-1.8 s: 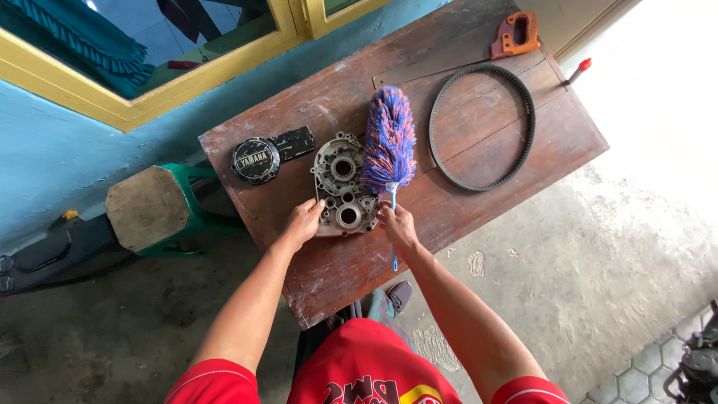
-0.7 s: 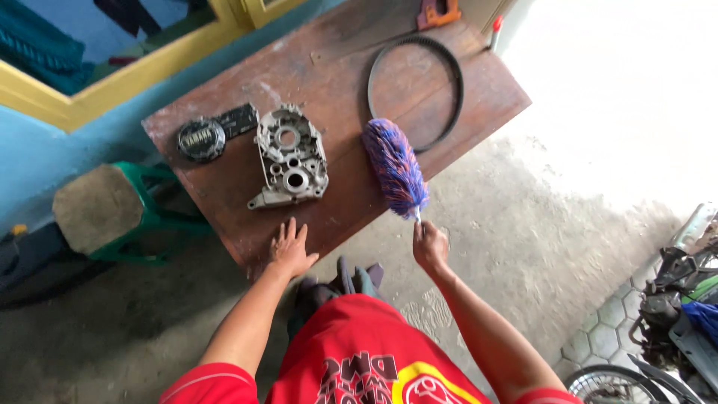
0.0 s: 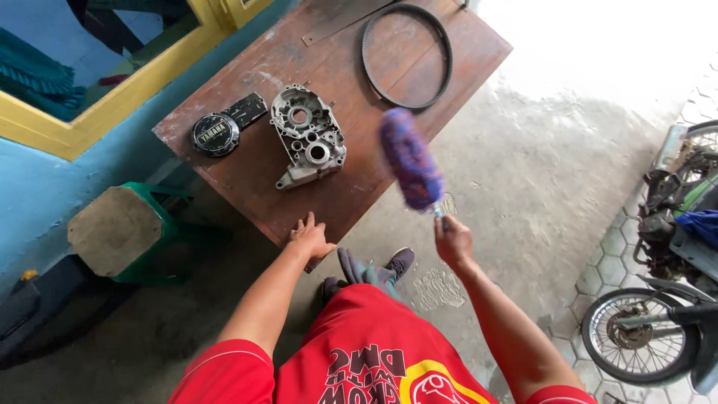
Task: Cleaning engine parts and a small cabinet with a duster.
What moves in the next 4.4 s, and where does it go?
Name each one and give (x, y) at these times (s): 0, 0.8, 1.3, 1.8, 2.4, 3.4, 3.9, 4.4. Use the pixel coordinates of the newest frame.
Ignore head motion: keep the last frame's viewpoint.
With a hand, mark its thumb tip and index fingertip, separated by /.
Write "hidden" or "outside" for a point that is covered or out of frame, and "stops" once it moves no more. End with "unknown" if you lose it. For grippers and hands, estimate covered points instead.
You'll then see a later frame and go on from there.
purple and orange duster with blue handle: (414, 166) (428, 164) (433, 132) (411, 113) (412, 52) (419, 82) (433, 89) (509, 82)
left hand: (336, 247)/(322, 223) (360, 234)/(344, 211) (385, 217)/(364, 186) (388, 220)/(364, 188) (391, 218)/(370, 208) (392, 184)/(380, 148) (403, 179)/(384, 156) (418, 186)/(395, 151)
right hand: (441, 216)/(445, 226) (456, 209)/(459, 212) (462, 183)/(463, 188) (445, 166)/(444, 163) (442, 120)/(441, 116) (453, 129)/(451, 130) (471, 134)/(468, 134) (520, 131)/(518, 133)

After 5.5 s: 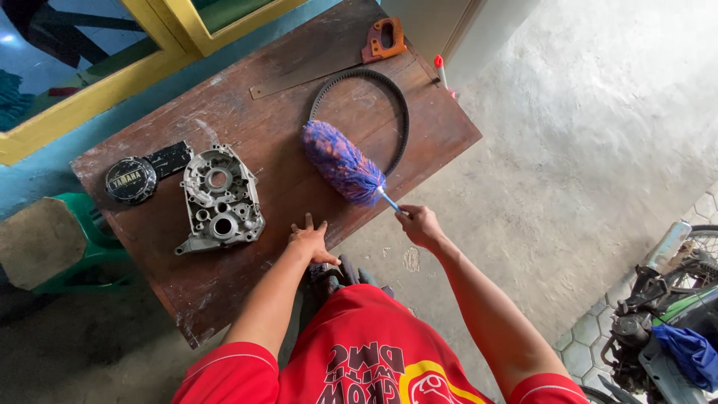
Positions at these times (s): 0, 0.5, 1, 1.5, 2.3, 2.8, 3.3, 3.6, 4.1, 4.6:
purple and orange duster with blue handle: (349, 167) (362, 145) (431, 146) (459, 163) (414, 202) (290, 257) (336, 260) (429, 230) (452, 172) (472, 158)
left hand: (336, 266)/(324, 220) (338, 266)/(325, 219) (337, 266)/(324, 220) (338, 261)/(323, 219) (326, 270)/(311, 231) (262, 304)/(258, 261) (262, 308)/(260, 262) (272, 300)/(265, 257) (346, 266)/(329, 222) (345, 269)/(328, 224)
right hand: (397, 213)/(397, 210) (390, 200)/(391, 199) (439, 198)/(438, 197) (458, 221)/(455, 220) (431, 265)/(430, 269) (338, 311)/(342, 309) (379, 314)/(385, 312) (423, 290)/(426, 293) (456, 232)/(456, 228) (476, 217)/(476, 215)

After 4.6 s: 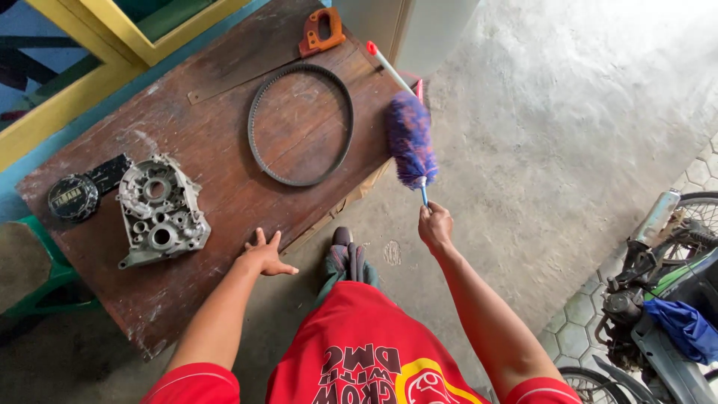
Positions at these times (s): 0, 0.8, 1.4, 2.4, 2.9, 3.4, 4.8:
purple and orange duster with blue handle: (412, 146) (432, 101) (426, 129) outside outside outside outside
left hand: (294, 274)/(276, 229) (384, 162)/(373, 139) (392, 173)/(376, 150) outside outside outside outside
right hand: (422, 207)/(424, 204) (453, 160)/(456, 160) (488, 148)/(498, 154) (542, 9)/(538, 11) outside outside outside

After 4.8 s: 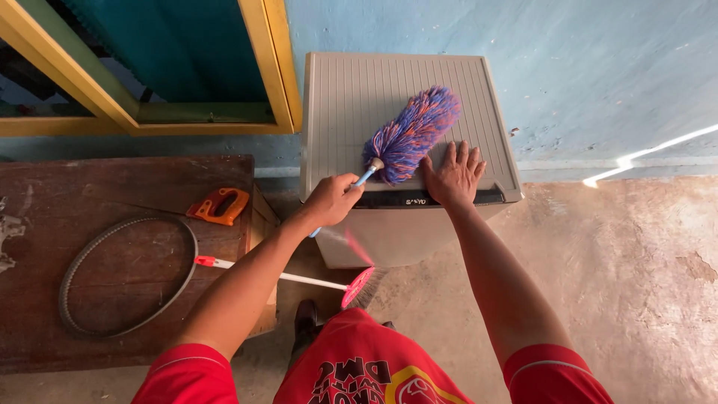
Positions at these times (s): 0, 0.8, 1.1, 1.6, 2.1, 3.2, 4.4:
purple and orange duster with blue handle: (407, 140) (427, 100) (428, 86) (477, 107) (465, 80) (332, 69) (314, 83)
left hand: (361, 186)/(358, 190) (386, 133)/(383, 135) (396, 118)/(393, 124) (437, 127)/(434, 132) (431, 110)/(427, 120) (320, 117)/(323, 124) (299, 134)/(299, 142)
right hand: (422, 157)/(454, 140) (427, 160)/(458, 147) (431, 161)/(460, 148) (434, 157)/(469, 144) stops

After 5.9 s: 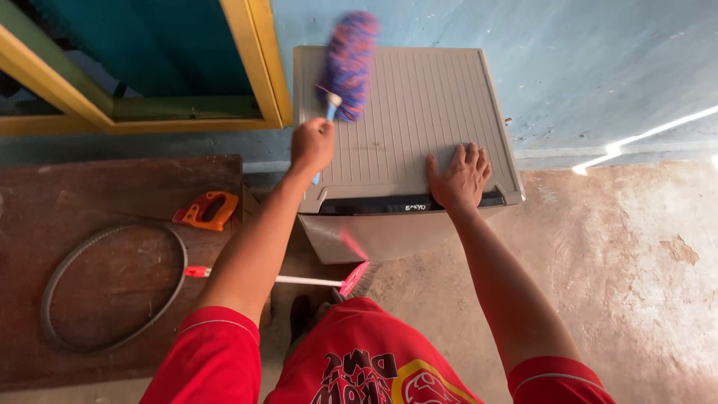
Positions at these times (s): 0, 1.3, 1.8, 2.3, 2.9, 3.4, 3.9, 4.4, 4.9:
purple and orange duster with blue handle: (347, 74) (362, 164) (388, 157) (473, 207) (453, 200) (432, 215) (524, 159) (522, 118) (513, 90)
left hand: (330, 122)/(328, 123) (316, 223)/(315, 226) (324, 214)/(316, 189) (324, 207)/(305, 148) (325, 211)/(300, 149) (324, 207)/(298, 146) (439, 204)/(407, 155) (446, 184)/(409, 150) (445, 184)/(413, 152)
right hand: (429, 158)/(461, 145) (398, 171)/(408, 167) (373, 215)/(373, 219) (457, 258)/(457, 267) (451, 250)/(450, 262) (457, 265)/(464, 266) (548, 226)/(553, 229) (535, 155)/(537, 163) (521, 132)/(519, 135)

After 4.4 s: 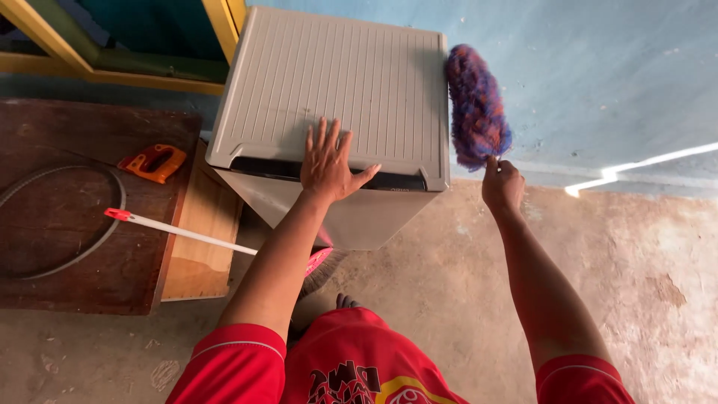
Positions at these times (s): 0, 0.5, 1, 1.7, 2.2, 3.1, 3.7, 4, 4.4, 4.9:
purple and orange duster with blue handle: (479, 114) (477, 86) (472, 73) (422, 75) (363, 78) (344, 57) (320, 49) (325, 43) (300, 34) (337, 63)
left hand: (376, 166)/(345, 128) (375, 166)/(348, 130) (377, 163)/(350, 131) (379, 165)/(352, 131) (382, 165)/(351, 133) (378, 189)/(359, 143) (333, 112)/(345, 135) (327, 112)/(333, 123) (288, 99)/(292, 101) (290, 118)/(302, 109)
right hand: (488, 155)/(491, 164) (482, 131)/(481, 134) (475, 121)/(466, 114) (456, 119)/(456, 104) (414, 121)/(412, 106) (378, 114)/(375, 107) (339, 111)/(342, 100) (346, 110)/(360, 102) (339, 118)/(373, 103) (340, 119)/(372, 102)

